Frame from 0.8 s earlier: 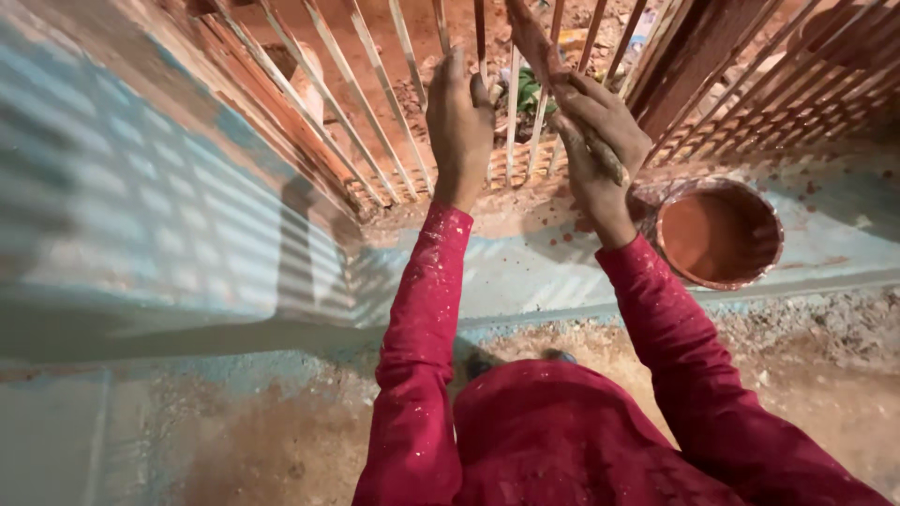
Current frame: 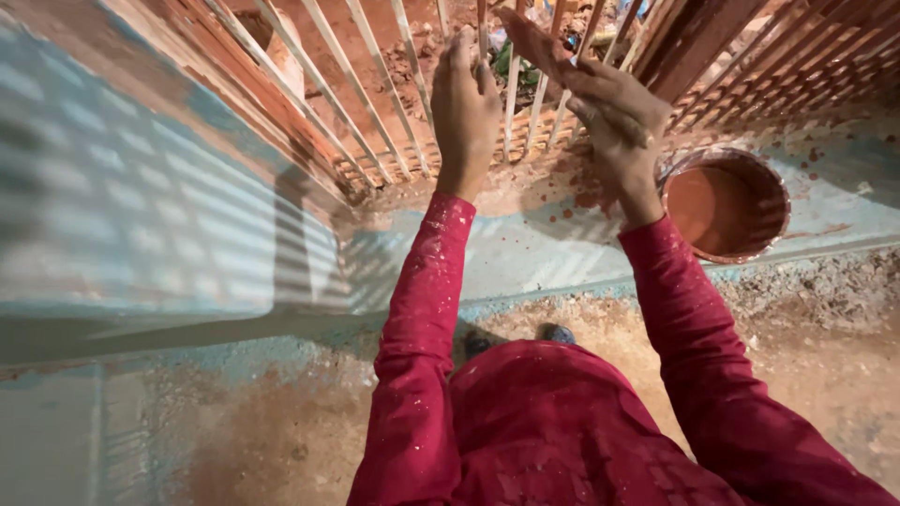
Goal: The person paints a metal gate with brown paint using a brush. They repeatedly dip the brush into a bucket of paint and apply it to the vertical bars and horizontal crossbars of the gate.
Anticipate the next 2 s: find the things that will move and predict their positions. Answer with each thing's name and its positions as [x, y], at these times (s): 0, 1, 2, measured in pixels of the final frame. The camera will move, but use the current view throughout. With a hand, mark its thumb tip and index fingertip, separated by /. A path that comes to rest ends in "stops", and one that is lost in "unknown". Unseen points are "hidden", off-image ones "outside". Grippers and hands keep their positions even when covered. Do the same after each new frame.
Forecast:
paintbrush with wooden handle: [568, 73] [547, 91] [540, 73]
left hand: [481, 62]/[460, 30] [471, 78]/[446, 47] [462, 74]/[445, 39]
right hand: [575, 96]/[576, 84] [553, 109]/[553, 91] [554, 98]/[552, 80]

